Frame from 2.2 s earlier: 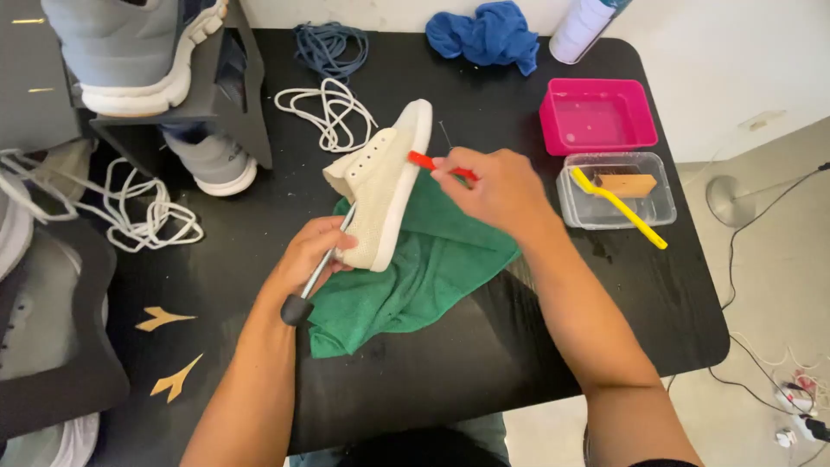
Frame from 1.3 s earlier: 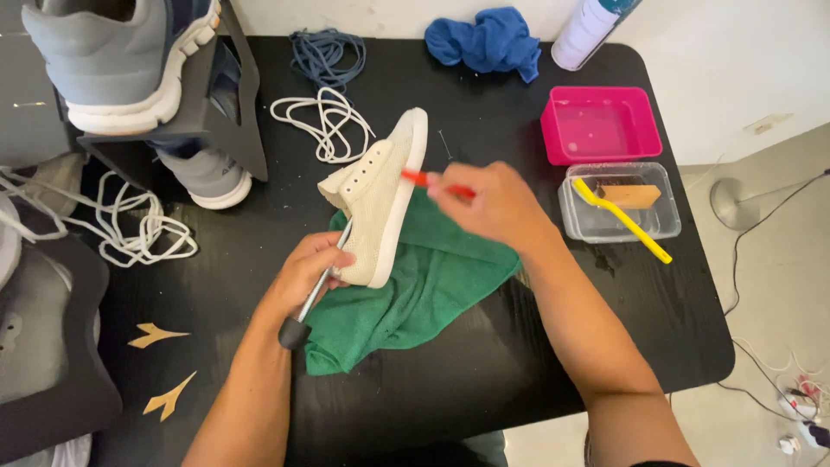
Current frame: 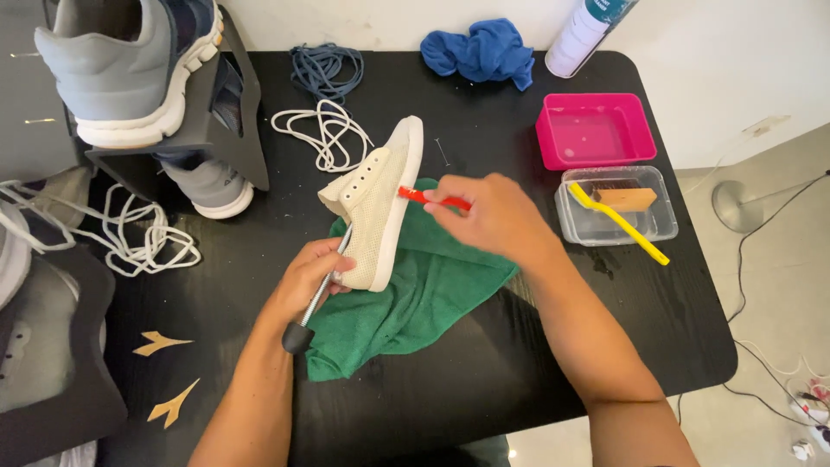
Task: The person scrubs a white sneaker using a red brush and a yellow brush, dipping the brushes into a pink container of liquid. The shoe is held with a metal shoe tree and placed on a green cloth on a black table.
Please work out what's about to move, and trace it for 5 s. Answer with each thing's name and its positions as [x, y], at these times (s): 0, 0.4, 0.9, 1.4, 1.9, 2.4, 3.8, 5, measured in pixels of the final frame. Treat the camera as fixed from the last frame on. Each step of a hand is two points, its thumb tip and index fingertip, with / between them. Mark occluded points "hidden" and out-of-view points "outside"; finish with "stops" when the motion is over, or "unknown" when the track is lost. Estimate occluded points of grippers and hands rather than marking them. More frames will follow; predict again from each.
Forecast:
red brush: [444, 201] [442, 214] [437, 202] [443, 186] [437, 188] [443, 201] [443, 183] [443, 191]
left hand: [356, 265]/[359, 267] [354, 267]/[357, 268] [351, 264]/[358, 264] [351, 264]/[356, 265] [352, 261]/[359, 259] [355, 264]/[361, 264] [346, 259]/[349, 247] [347, 258]/[347, 243]
right hand: [433, 213]/[436, 210] [429, 222]/[441, 223] [417, 204]/[427, 207] [428, 195]/[436, 194] [426, 198]/[431, 198] [425, 207]/[436, 210] [428, 190]/[434, 191] [431, 200]/[435, 197]

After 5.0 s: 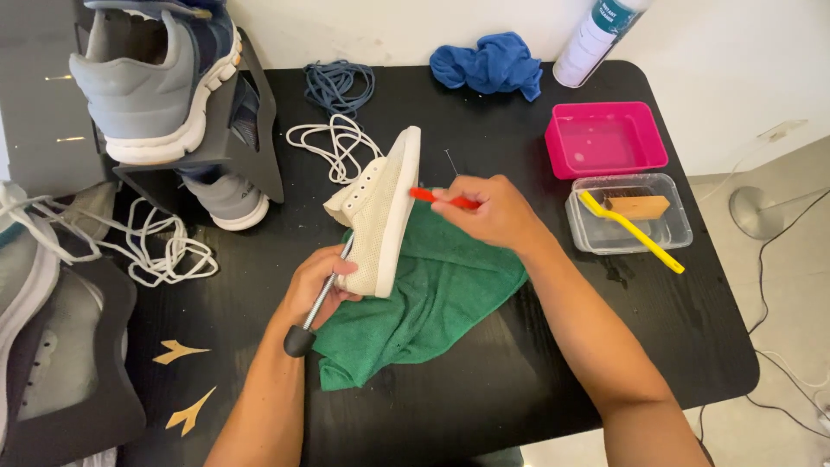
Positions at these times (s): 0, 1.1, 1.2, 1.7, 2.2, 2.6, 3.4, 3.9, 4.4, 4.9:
white sneaker with metal shoe tree: [379, 213] [382, 212] [381, 212] [388, 212] [390, 202] [394, 209] [392, 209] [390, 208] [400, 205] [402, 201]
red brush: [453, 201] [448, 196] [441, 223] [437, 261] [439, 300] [445, 290] [460, 259] [479, 252] [474, 272] [457, 275]
left hand: [358, 268]/[359, 253] [364, 268]/[363, 253] [361, 265]/[360, 251] [364, 263]/[366, 247] [371, 254]/[369, 239] [376, 259]/[381, 255] [375, 259]/[381, 252] [374, 270]/[383, 257] [410, 232]/[397, 247] [413, 239]/[405, 240]
right hand: [440, 210]/[444, 207] [438, 204]/[444, 201] [429, 230]/[431, 227] [427, 268]/[430, 267] [423, 306]/[424, 304] [434, 297]/[435, 297] [444, 263]/[447, 260] [470, 255]/[469, 237] [461, 264]/[459, 262] [445, 268]/[445, 278]

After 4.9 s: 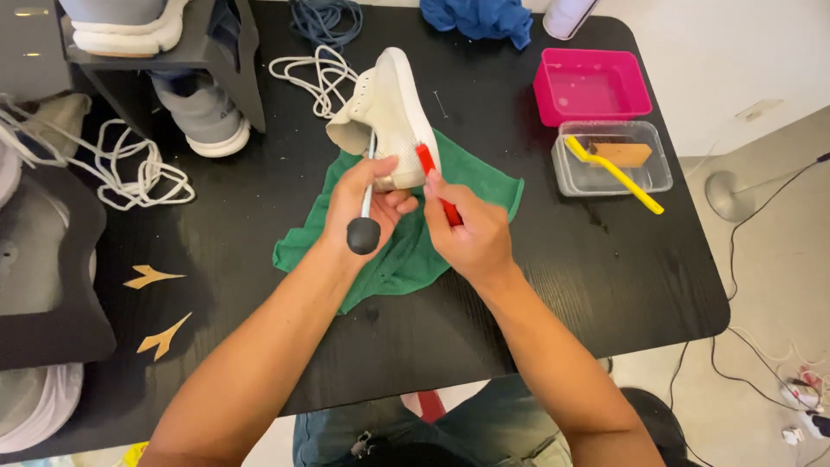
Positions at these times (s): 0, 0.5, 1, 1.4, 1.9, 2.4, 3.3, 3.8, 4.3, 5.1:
white sneaker with metal shoe tree: [388, 119] [371, 117] [369, 114] [368, 119] [377, 88] [395, 50] [387, 59] [406, 54] [440, 100] [433, 117]
red brush: [442, 196] [443, 202] [439, 209] [464, 173] [469, 113] [462, 99] [464, 96] [495, 96] [569, 131] [551, 114]
left hand: [399, 158]/[390, 164] [373, 151]/[370, 161] [364, 147]/[361, 157] [314, 126]/[353, 150] [320, 44]/[336, 67] outside/[377, 37] outside/[379, 43] [413, 39]/outside [450, 54]/[421, 50] [432, 71]/[410, 47]
right hand: [431, 189]/[430, 198] [432, 194]/[434, 201] [429, 203]/[429, 210] [459, 180]/[460, 157] [445, 117]/[446, 98] [448, 90]/[451, 98] [447, 92]/[448, 92] [467, 88]/[469, 80] [525, 120]/[545, 101] [521, 114]/[522, 97]

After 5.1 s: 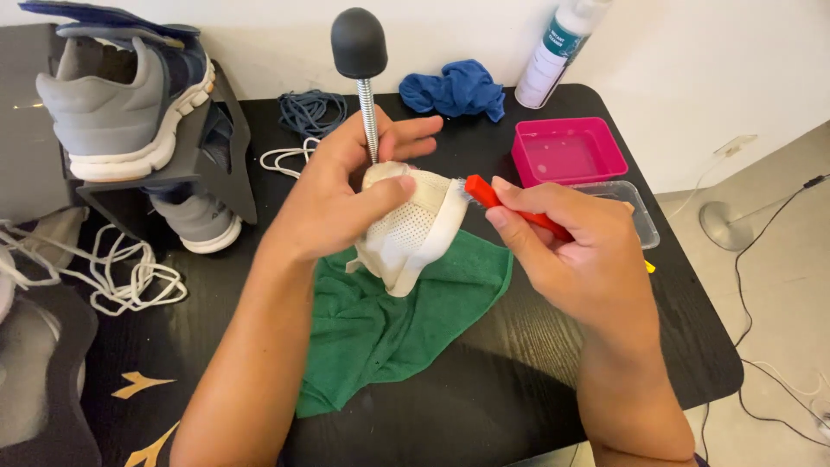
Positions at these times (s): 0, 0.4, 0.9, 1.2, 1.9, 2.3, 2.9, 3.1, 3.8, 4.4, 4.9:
white sneaker with metal shoe tree: [410, 224] [423, 215] [445, 219] [443, 219] [449, 227] [457, 236] [423, 219] [422, 218] [428, 213] [435, 216] [429, 207]
red brush: [525, 211] [532, 225] [550, 229] [550, 230] [562, 234] [570, 237] [574, 230] [575, 231] [614, 205] [656, 177] [521, 192]
left hand: [405, 182]/[382, 165] [456, 249]/[446, 171] [480, 259]/[452, 192] [481, 256]/[446, 192] [485, 273]/[458, 207] [483, 281]/[464, 211] [441, 273]/[426, 193] [436, 268]/[418, 191] [453, 257]/[435, 187] [464, 257]/[448, 174] [441, 156]/[422, 150]
right hand: [496, 213]/[495, 196] [507, 224]/[504, 221] [518, 241]/[518, 241] [518, 240]/[522, 245] [532, 243]/[526, 234] [538, 240]/[534, 233] [586, 235]/[581, 235] [596, 238]/[577, 238] [628, 207]/[619, 215] [661, 179]/[653, 177] [500, 186]/[499, 184]

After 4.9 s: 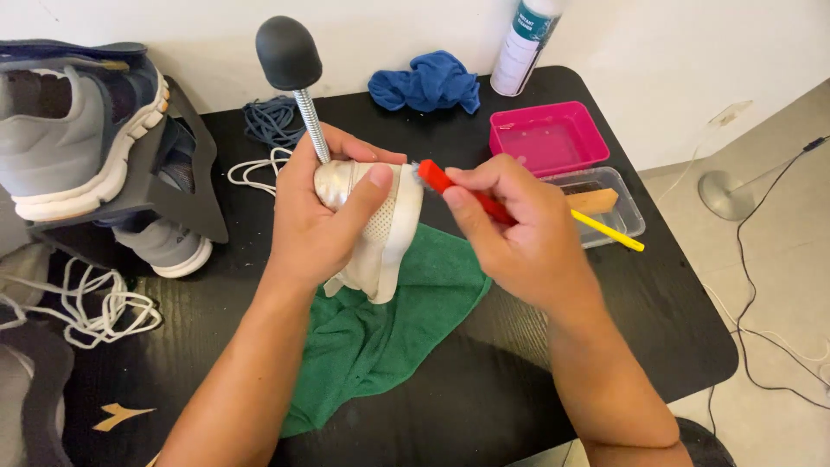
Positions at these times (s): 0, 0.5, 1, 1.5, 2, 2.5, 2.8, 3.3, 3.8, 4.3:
white sneaker with metal shoe tree: [379, 223] [361, 221] [352, 218] [354, 223] [350, 221] [347, 219] [347, 222] [354, 230] [371, 232] [366, 239]
red brush: [477, 198] [449, 203] [404, 229] [414, 233] [406, 260] [399, 233] [404, 233] [414, 264] [437, 244] [434, 271]
left hand: [385, 169]/[367, 163] [350, 154]/[334, 160] [338, 145]/[321, 155] [332, 153]/[314, 166] [318, 152]/[304, 167] [313, 152]/[299, 162] [315, 152]/[301, 167] [328, 162]/[311, 179] [346, 174]/[329, 189] [341, 179]/[327, 190]
right hand: [454, 194]/[456, 190] [433, 195]/[437, 185] [408, 233]/[400, 173] [395, 213]/[385, 184] [390, 258]/[386, 227] [378, 216]/[370, 182] [385, 210]/[376, 180] [398, 251]/[387, 212] [410, 226]/[398, 192] [411, 256]/[400, 213]

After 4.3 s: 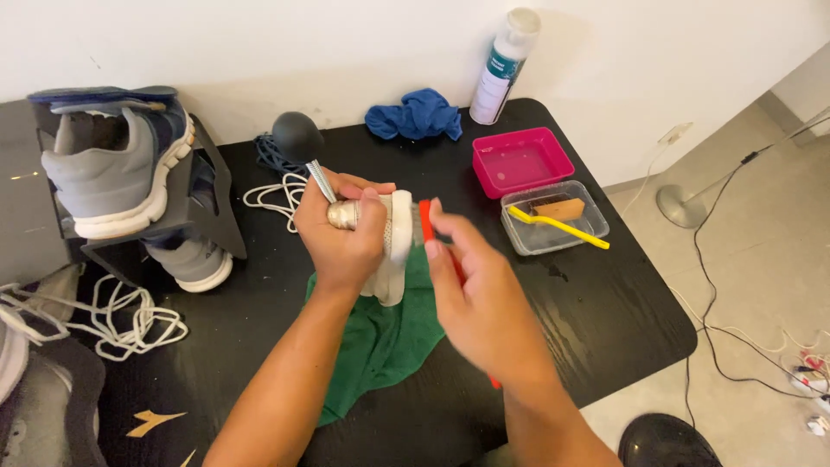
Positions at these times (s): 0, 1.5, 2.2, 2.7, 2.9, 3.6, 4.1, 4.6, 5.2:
white sneaker with metal shoe tree: [390, 239] [359, 232] [354, 232] [352, 243] [350, 244] [366, 256] [363, 247] [366, 242] [372, 246]
red brush: [447, 258] [493, 213] [462, 212] [463, 210] [429, 239] [406, 248] [386, 244] [412, 232] [412, 249]
left hand: [369, 192]/[359, 201] [364, 186]/[371, 181] [348, 178]/[363, 148] [344, 187]/[362, 180] [345, 189]/[363, 189] [378, 209]/[373, 222] [365, 202]/[369, 203] [384, 187]/[376, 219] [390, 197]/[365, 224]
right hand: [431, 246]/[417, 216] [490, 204]/[489, 170] [469, 218]/[458, 191] [470, 216]/[453, 184] [416, 238]/[399, 220] [420, 255]/[425, 263] [413, 249]/[396, 250] [434, 238]/[437, 245] [439, 250]/[439, 260]

